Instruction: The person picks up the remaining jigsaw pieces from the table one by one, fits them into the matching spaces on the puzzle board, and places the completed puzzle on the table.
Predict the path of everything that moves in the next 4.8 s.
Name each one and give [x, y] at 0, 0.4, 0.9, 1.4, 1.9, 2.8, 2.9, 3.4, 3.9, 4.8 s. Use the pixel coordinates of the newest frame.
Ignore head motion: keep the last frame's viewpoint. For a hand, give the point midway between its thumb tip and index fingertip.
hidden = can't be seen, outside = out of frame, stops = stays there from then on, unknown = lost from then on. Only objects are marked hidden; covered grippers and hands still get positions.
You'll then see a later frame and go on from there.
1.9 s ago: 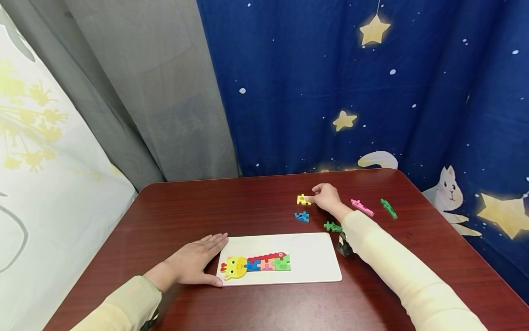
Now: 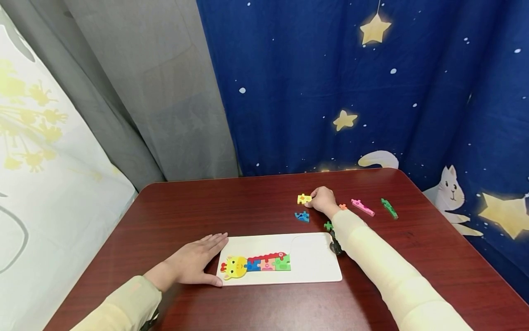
yellow jigsaw piece: [305, 199] [305, 198] [305, 198] [305, 197] [304, 196] [301, 199] [301, 199] [300, 206] [299, 217] [297, 234]
right hand: [304, 201] [304, 201] [305, 199] [305, 199] [304, 198] [301, 200] [302, 201] [301, 206] [298, 217] [297, 234]

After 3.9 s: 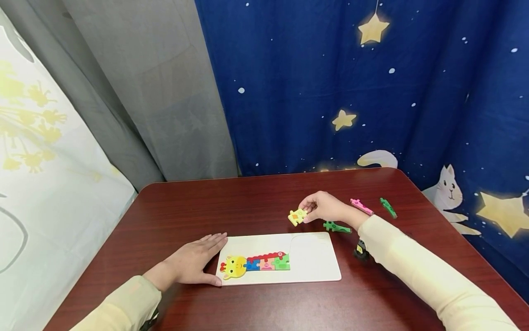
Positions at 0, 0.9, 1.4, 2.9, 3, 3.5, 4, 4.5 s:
yellow jigsaw piece: [298, 216] [296, 233] [296, 243] [296, 258] stops
right hand: [297, 217] [295, 233] [294, 242] [292, 257] stops

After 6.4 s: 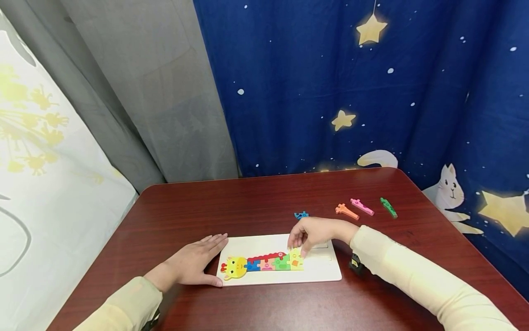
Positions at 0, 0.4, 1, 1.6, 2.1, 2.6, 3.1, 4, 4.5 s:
right hand: [290, 253] [290, 241] [295, 214] [300, 209] [303, 210] [302, 214] stops

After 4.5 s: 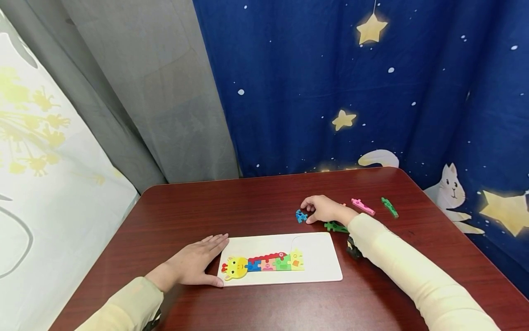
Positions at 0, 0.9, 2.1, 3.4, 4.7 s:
blue jigsaw piece: [302, 216] [302, 217] [302, 215] [302, 225] [296, 240]
right hand: [299, 216] [298, 217] [299, 216] [298, 227] [292, 243]

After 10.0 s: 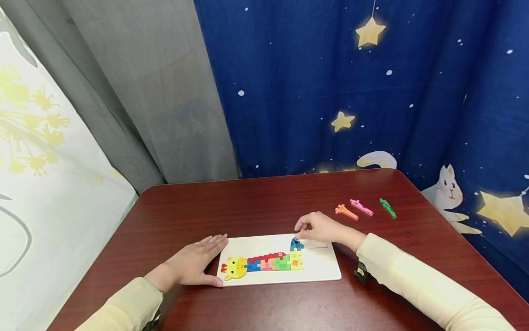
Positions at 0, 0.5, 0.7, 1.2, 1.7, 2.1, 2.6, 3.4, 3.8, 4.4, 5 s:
right hand: [291, 237] [297, 228] [301, 224] [313, 217] [326, 215] [336, 217] [344, 222] [344, 230] [342, 232] stops

